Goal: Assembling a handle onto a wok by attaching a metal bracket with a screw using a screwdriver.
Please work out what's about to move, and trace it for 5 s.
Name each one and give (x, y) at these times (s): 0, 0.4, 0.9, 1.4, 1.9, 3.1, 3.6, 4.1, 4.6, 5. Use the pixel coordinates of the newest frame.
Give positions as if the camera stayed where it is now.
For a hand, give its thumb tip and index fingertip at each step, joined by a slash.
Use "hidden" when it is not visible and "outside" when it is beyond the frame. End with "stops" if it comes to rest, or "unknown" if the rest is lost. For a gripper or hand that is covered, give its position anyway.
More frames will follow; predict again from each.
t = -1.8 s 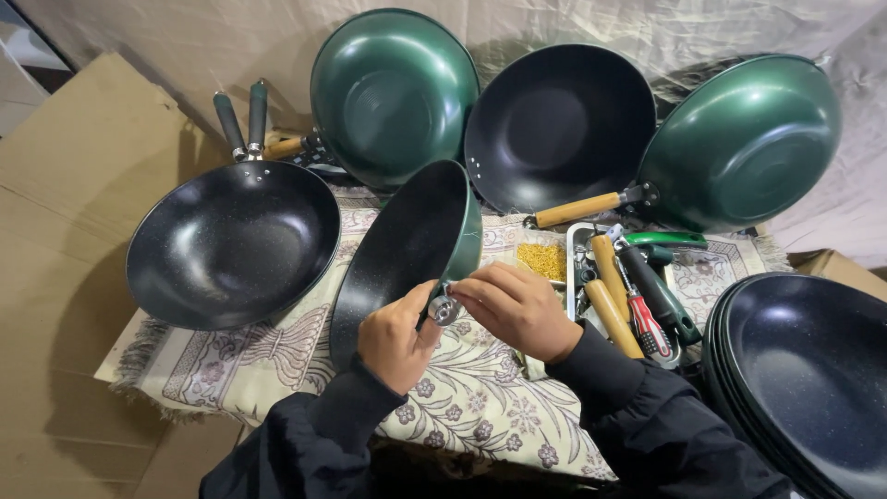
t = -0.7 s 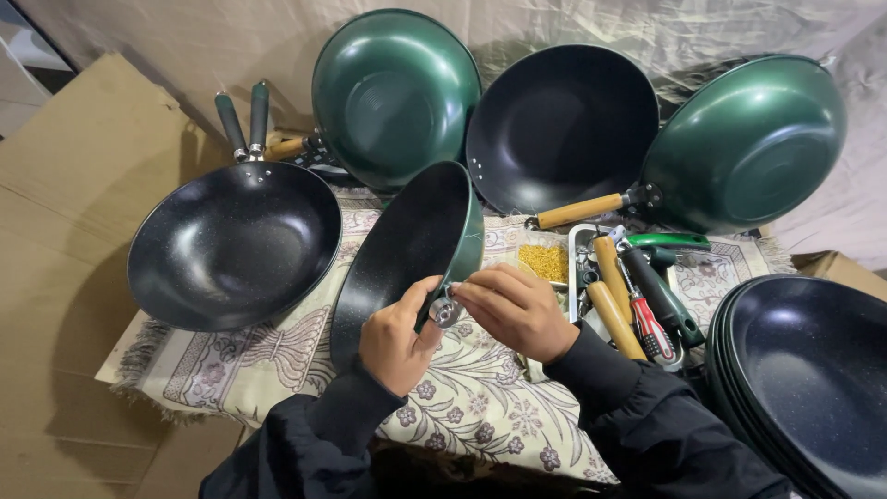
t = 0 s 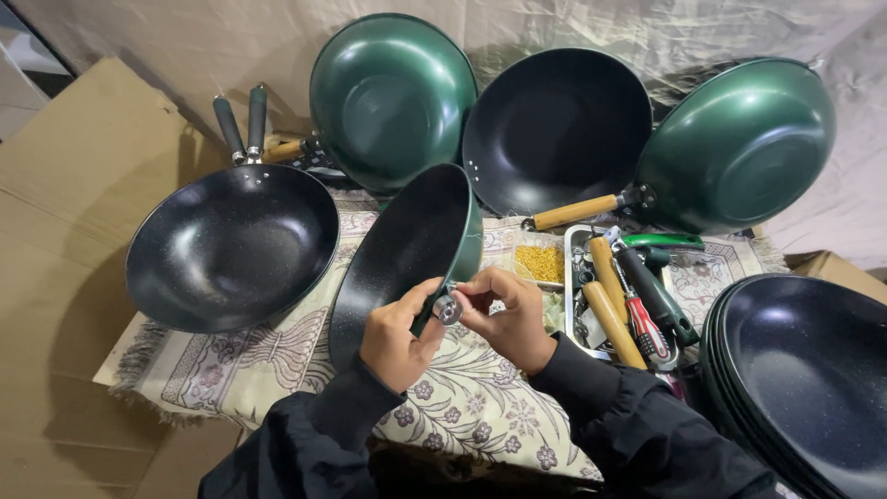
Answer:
metal handle bracket: (448, 306) (445, 293) (458, 297) (466, 282) (461, 269) (469, 277) stops
left hand: (444, 305)/(448, 282) (434, 299)/(442, 272) (443, 307)/(434, 264) (442, 310)/(436, 299) (436, 294)/(421, 299) (441, 300)/(423, 303) stops
right hand: (452, 294)/(462, 288) (445, 310)/(451, 284) (461, 284)/(442, 259) (476, 267)/(460, 254) (470, 263)/(472, 219) (501, 302)/(498, 300) (502, 298)/(504, 298) stops

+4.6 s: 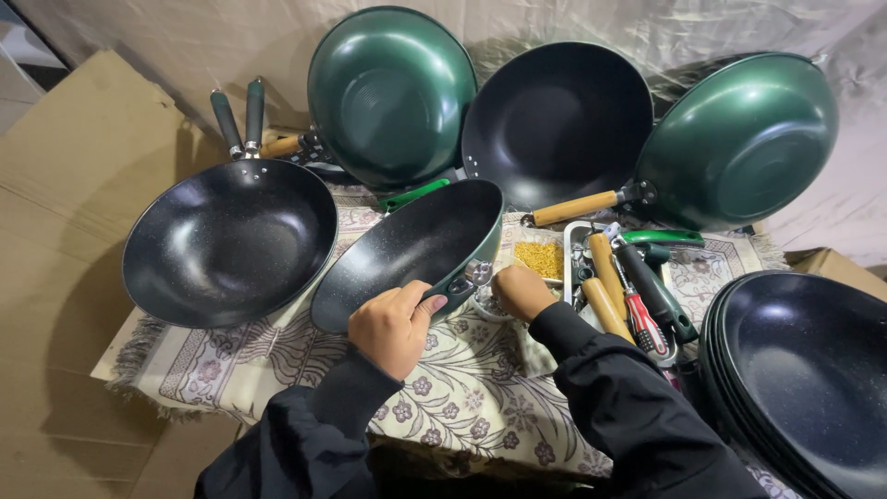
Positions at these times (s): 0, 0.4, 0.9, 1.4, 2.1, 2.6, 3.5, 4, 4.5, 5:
small screw: hidden hidden (513, 233) (518, 215) hidden hidden hidden hidden hidden hidden
right hand: (500, 293)/(506, 293) (499, 293)/(505, 288) (515, 241)/(515, 231) (527, 215)/(520, 205) (428, 262)/(425, 255) (442, 286)/(442, 287) (446, 281)/(442, 287) (440, 267)/(451, 279) (479, 271)/(456, 287) (463, 293)/(458, 282)

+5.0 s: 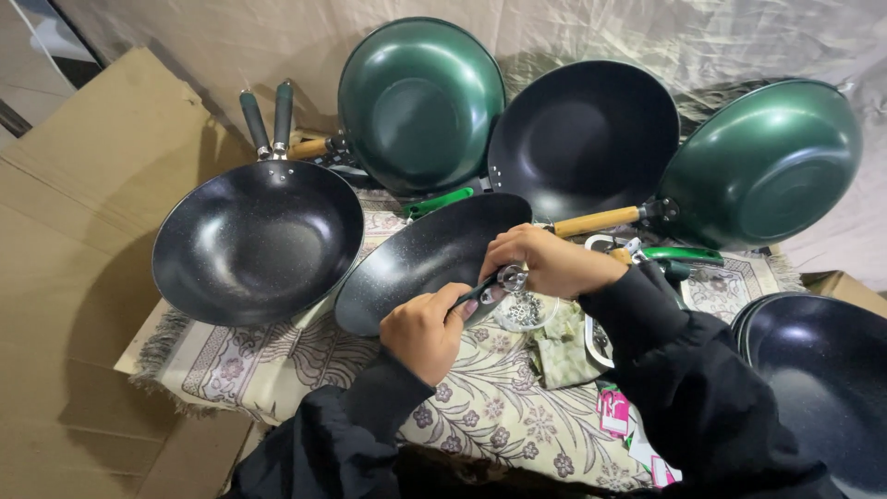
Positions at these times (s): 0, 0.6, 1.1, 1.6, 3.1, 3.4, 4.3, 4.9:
metal handle bracket: (507, 281) (514, 296) (513, 302) (505, 293) (485, 272) stops
small metal nut: hidden hidden hidden hidden hidden hidden (519, 269) (487, 292)
left hand: (471, 305)/(466, 294) (484, 319)/(478, 307) (488, 324)/(479, 314) (481, 310)/(477, 303) (470, 293)/(464, 287) stops
right hand: (491, 298)/(486, 286) (496, 309)/(497, 299) (510, 309)/(491, 305) (514, 276)/(504, 229) (514, 294)/(519, 293) (516, 297)/(521, 295) (514, 273)/(519, 265) (490, 296)/(492, 292)

